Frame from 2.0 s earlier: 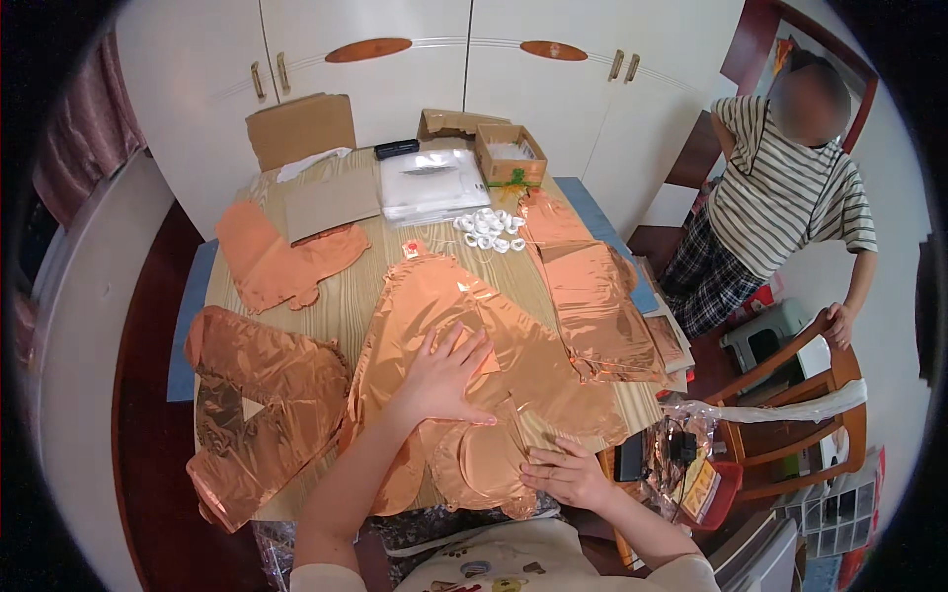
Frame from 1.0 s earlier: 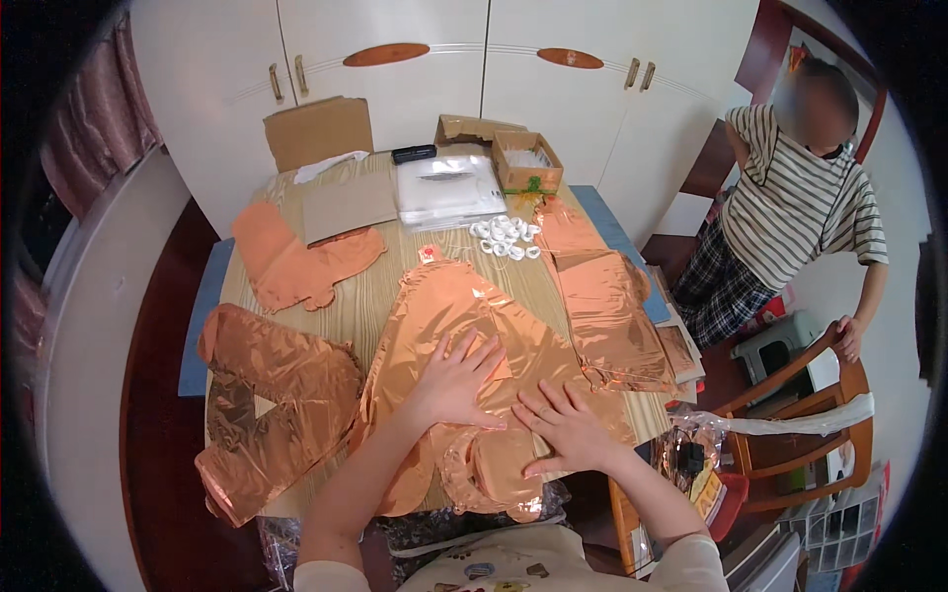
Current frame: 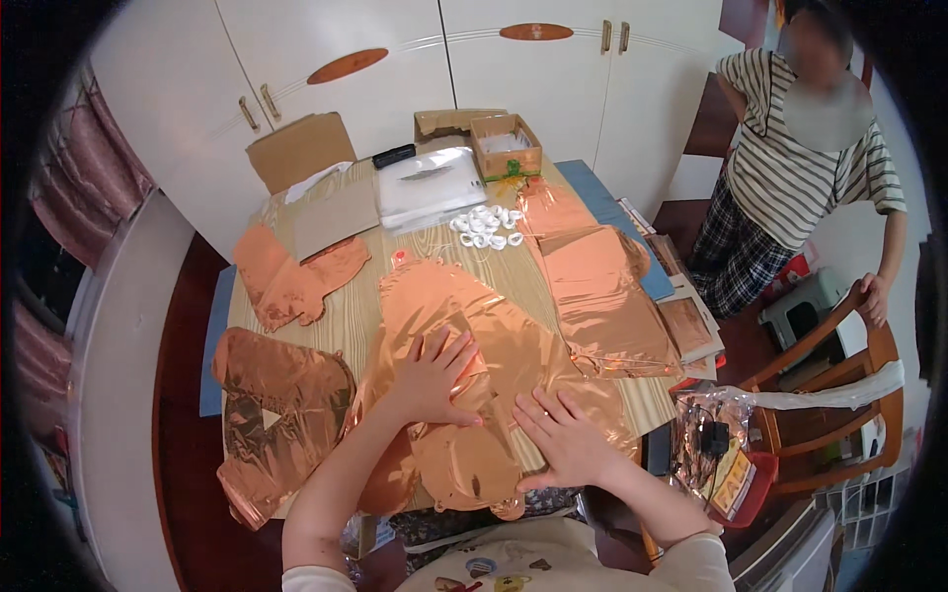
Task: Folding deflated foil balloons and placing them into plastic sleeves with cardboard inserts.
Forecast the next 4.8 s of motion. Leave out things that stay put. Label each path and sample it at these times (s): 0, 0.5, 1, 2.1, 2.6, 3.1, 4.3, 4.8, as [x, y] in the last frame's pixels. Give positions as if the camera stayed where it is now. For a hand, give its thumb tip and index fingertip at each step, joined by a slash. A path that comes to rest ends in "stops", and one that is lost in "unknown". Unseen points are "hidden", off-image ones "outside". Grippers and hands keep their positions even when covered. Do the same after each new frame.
rose-gold foil letter balloon: [489, 377] [487, 375] [436, 408] [452, 396] [450, 389] [450, 389] [457, 394] [453, 405]
left hand: [476, 424]/[471, 343] [470, 423]/[468, 344] [473, 407]/[473, 352] [461, 373]/[431, 375] [485, 306]/[466, 312] [472, 303]/[464, 315] [496, 348]/[490, 301] [498, 382]/[501, 334]
right hand: [519, 485]/[522, 409] [596, 417]/[622, 395] [522, 443]/[528, 435] [517, 436]/[512, 423] [516, 433]/[514, 424] [518, 438]/[522, 430] [527, 413]/[518, 384] [532, 422]/[524, 401]

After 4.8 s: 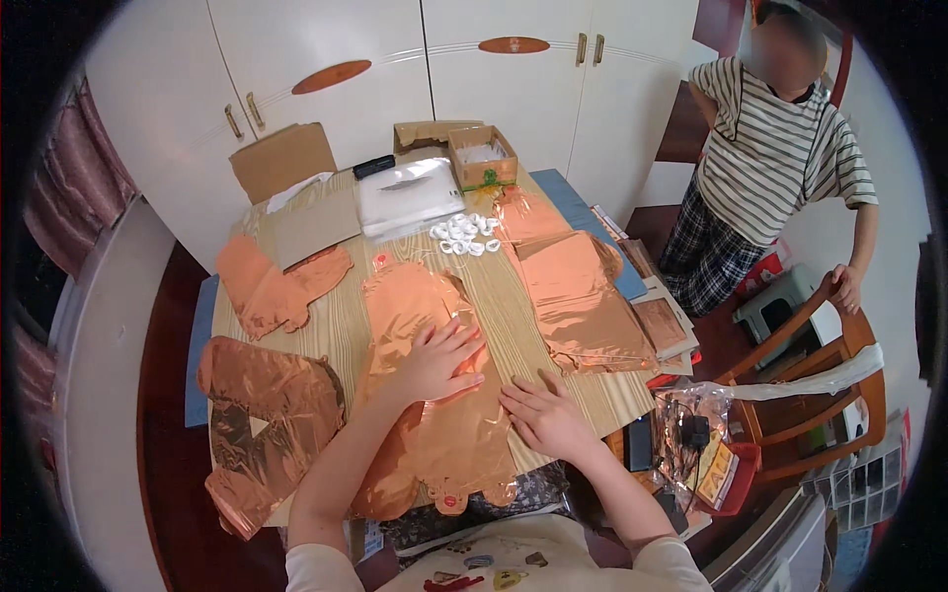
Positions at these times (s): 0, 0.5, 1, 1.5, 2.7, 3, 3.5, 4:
rose-gold foil letter balloon: [437, 406] [437, 408] [433, 409] [440, 391] [446, 385] [448, 381] [430, 388] [440, 390]
left hand: [479, 382]/[480, 336] [489, 395]/[486, 339] [495, 398]/[493, 346] [486, 366]/[466, 301] [485, 324]/[454, 264] [472, 291]/[435, 243] [391, 356]/[377, 327] [420, 411]/[405, 369]
right hand: [515, 418]/[505, 398] [508, 436]/[495, 411] [514, 434]/[506, 415] [515, 436]/[507, 421] [532, 438]/[516, 424] [532, 438]/[517, 424] [509, 374]/[501, 347] [485, 360]/[485, 327]

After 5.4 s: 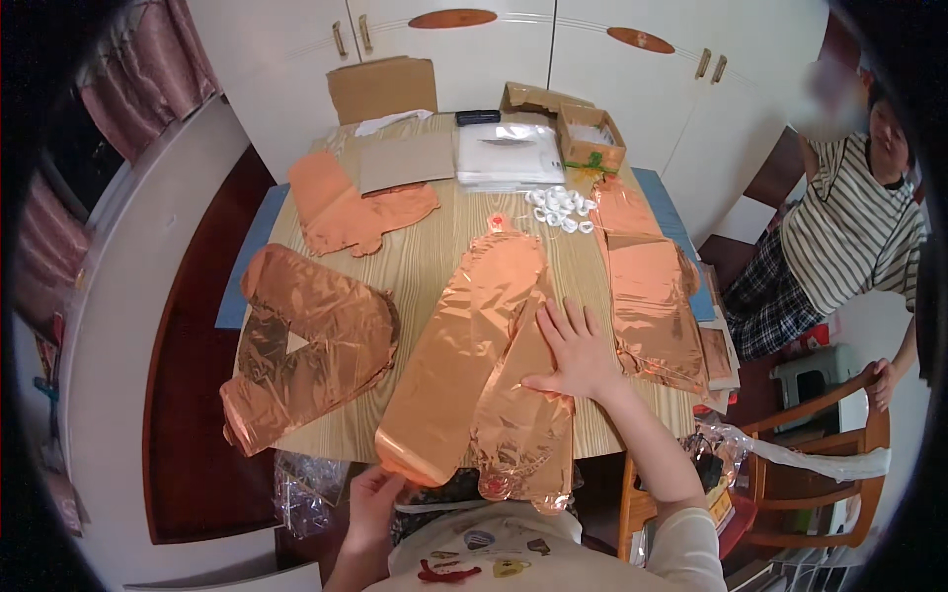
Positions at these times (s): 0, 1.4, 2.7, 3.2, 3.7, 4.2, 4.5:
rose-gold foil letter balloon: [489, 363] [484, 359] [517, 370] [511, 373] [509, 370] [510, 377] [513, 367]
left hand: [401, 475]/[407, 476] [387, 451]/[392, 443] [505, 408]/[505, 360] [491, 352]/[479, 296] [484, 376]/[480, 306] [467, 448]/[480, 357] [488, 382]/[485, 307]
right hand: [526, 381]/[547, 310] [491, 420]/[468, 395] [519, 388]/[508, 372] [521, 391]/[514, 379] [522, 390]/[513, 376] [521, 390]/[513, 378] [525, 357]/[515, 340]

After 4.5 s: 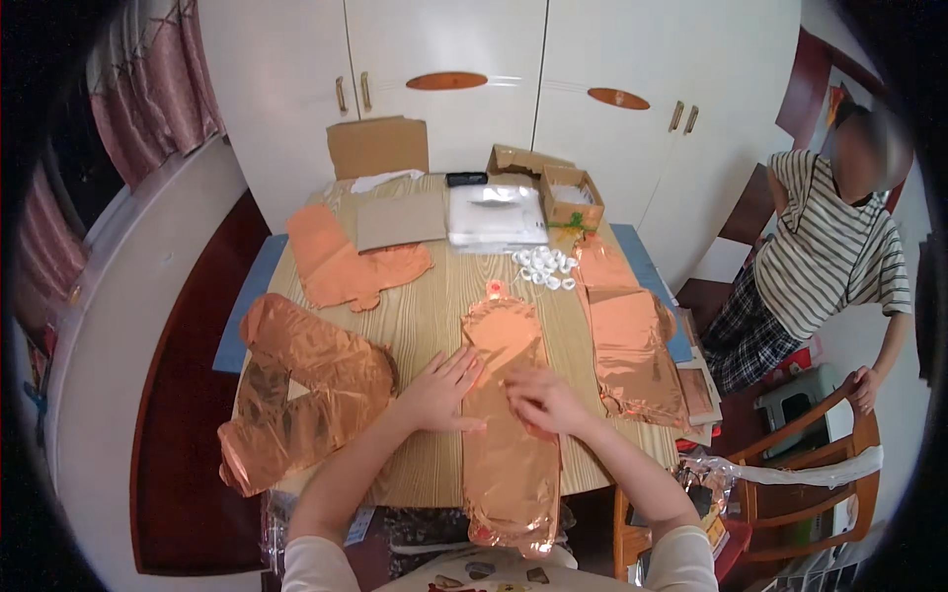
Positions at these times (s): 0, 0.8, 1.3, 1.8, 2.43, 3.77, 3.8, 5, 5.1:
left hand: [482, 428]/[478, 359] [481, 414]/[463, 353] [481, 415]/[472, 356] [482, 414]/[474, 355] [480, 405]/[470, 350] [477, 448]/[472, 371] [479, 456]/[474, 379] [489, 407]/[486, 358] [489, 409]/[492, 361]
right hand: [517, 404]/[507, 390] [524, 337]/[527, 313] [507, 314]/[517, 302] [510, 306]/[513, 300] [506, 438]/[492, 408] [506, 434]/[492, 407] [507, 434]/[492, 407] [517, 399]/[513, 369] [517, 399]/[513, 369]

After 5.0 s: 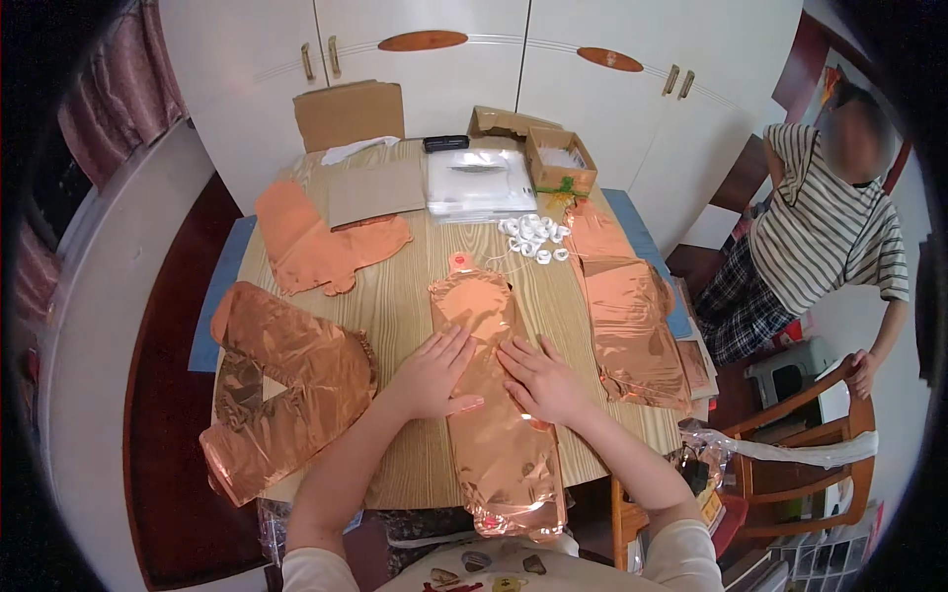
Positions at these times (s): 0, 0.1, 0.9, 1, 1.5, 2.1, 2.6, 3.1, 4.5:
rose-gold foil letter balloon: [493, 400] [495, 397] [499, 399] [499, 398] [499, 401] [498, 414] [493, 399] [489, 382] [505, 457]
grey cardboard insert sheet: [376, 191] [376, 191] [376, 191] [376, 191] [376, 191] [376, 191] [376, 191] [378, 191] [494, 373]
left hand: [479, 394]/[473, 340] [480, 397]/[481, 344] [480, 400]/[494, 363] [480, 400]/[495, 363] [480, 400]/[492, 364] [528, 410]/[535, 367] [488, 273]/[476, 264] [373, 222]/[367, 216] [464, 443]/[476, 427]
right hand: [509, 384]/[503, 351] [509, 384]/[503, 351] [518, 332]/[509, 305] [516, 320]/[509, 295] [537, 381]/[523, 352] [556, 445]/[538, 419] stops

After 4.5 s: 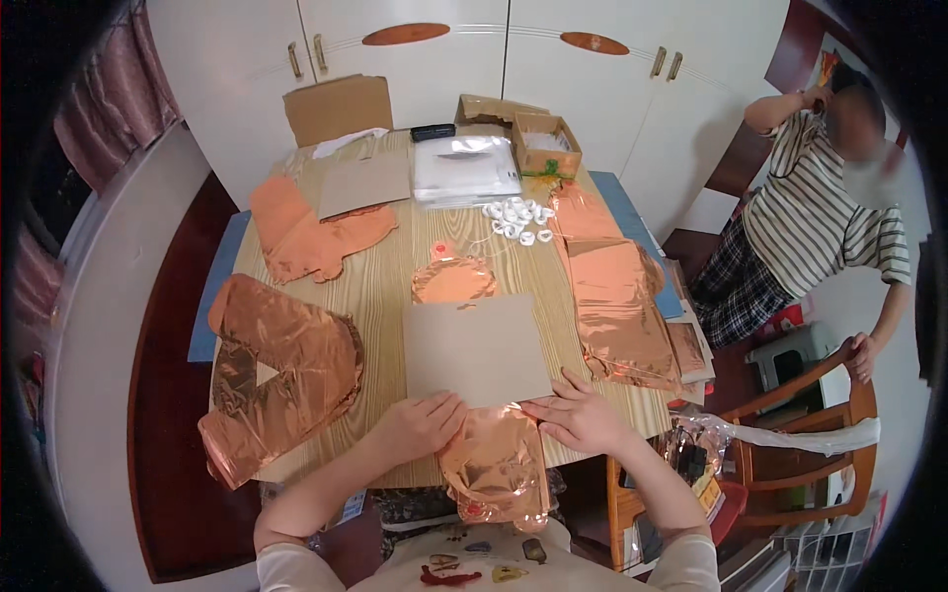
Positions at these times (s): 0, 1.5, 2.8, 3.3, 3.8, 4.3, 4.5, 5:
rose-gold foil letter balloon: [489, 437] [488, 457] [489, 456] [477, 372] [467, 363] [474, 386] stops
grey cardboard insert sheet: [474, 352] hidden [475, 366] [472, 367] [466, 368] [480, 394] stops
right hand: [544, 429]/[526, 405] [547, 505]/[542, 506] [539, 450]/[520, 428] [520, 399]/[524, 389] [509, 392]/[521, 378] [511, 432]/[525, 417] [511, 428]/[521, 391] [515, 420]/[511, 397]

